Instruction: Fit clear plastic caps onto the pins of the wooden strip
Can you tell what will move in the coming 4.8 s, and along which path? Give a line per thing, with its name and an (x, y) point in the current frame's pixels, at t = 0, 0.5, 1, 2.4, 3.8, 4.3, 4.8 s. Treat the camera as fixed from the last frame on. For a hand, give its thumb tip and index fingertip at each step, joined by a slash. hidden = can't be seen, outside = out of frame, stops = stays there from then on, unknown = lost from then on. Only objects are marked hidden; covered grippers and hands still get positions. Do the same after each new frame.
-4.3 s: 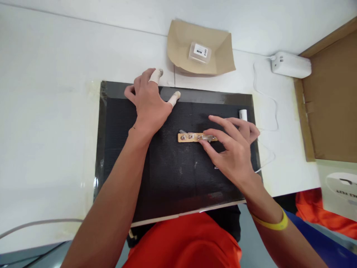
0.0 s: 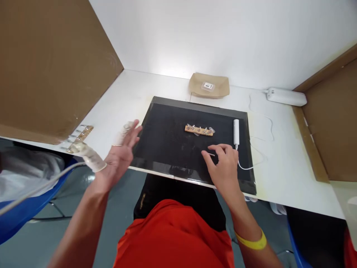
clear plastic cap: (196, 134) (196, 134) (196, 134) (203, 133) (200, 134) (201, 112) (202, 112)
right hand: (205, 149)/(208, 147) (195, 140)/(196, 136) (194, 145)/(206, 135) (209, 142)/(210, 141) (203, 149)/(219, 128) (209, 132)/(224, 101) (210, 134)/(216, 101)

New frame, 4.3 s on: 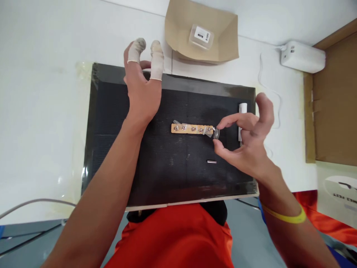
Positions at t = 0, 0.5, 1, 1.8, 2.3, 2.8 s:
clear plastic cap: (216, 134) (213, 129) stops
right hand: (212, 139)/(260, 93) (211, 138)/(236, 87) (212, 138)/(231, 89) (211, 139)/(231, 87) (211, 137)/(228, 88) (214, 132)/(224, 91)

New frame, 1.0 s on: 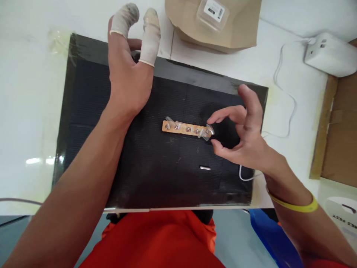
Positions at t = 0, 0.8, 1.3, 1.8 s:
left hand: (111, 12)/outside (143, 23)/(128, 7) (143, 19)/(132, 9) (139, 21)/outside
right hand: (208, 143)/(241, 85) (207, 144)/(242, 82) (208, 142)/(238, 83) (213, 136)/(232, 87)

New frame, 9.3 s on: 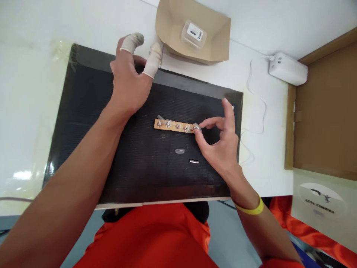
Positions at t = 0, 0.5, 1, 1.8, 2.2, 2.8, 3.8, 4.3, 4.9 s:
clear plastic cap: (180, 151) (180, 151) (180, 151) (180, 151) (180, 151) (179, 153) (183, 170) (181, 176) (179, 184)
right hand: (197, 129)/(221, 97) (198, 129)/(220, 100) (197, 130)/(219, 101) (200, 138)/(233, 106) (182, 157)/(208, 136) (178, 150)/(191, 131) (183, 171)/(185, 170) (183, 182)/(185, 188) (187, 171)/(191, 173)

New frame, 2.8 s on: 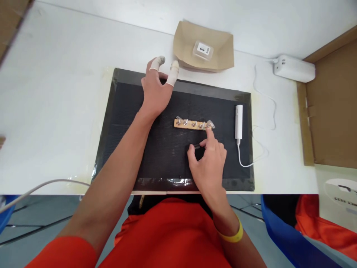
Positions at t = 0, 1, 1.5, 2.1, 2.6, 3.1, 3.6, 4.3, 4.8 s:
clear plastic cap: (196, 147) (200, 162) (199, 167) (198, 173) (198, 173) (199, 172) (198, 151) (196, 122) (196, 121)
left hand: (173, 69)/(169, 59) (174, 69)/(166, 60) (176, 69)/(166, 59) (174, 72)/(166, 60) (185, 68)/(170, 62) (179, 71)/(173, 63) (179, 70)/(170, 63) (182, 71)/(173, 63) (180, 70)/(176, 67)
right hand: (195, 145)/(206, 128) (200, 163)/(202, 161) (200, 174)/(203, 178) (205, 161)/(208, 163) (200, 176)/(224, 151) (199, 171)/(225, 142) unknown

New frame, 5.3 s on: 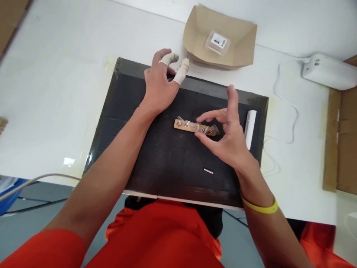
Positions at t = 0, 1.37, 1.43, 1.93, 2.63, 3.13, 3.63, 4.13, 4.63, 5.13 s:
left hand: (191, 63)/(184, 61) (188, 59)/(180, 59) (185, 53)/(176, 51) unknown
right hand: (198, 131)/(228, 81) (201, 141)/(227, 90) (247, 150)/(237, 97) unknown

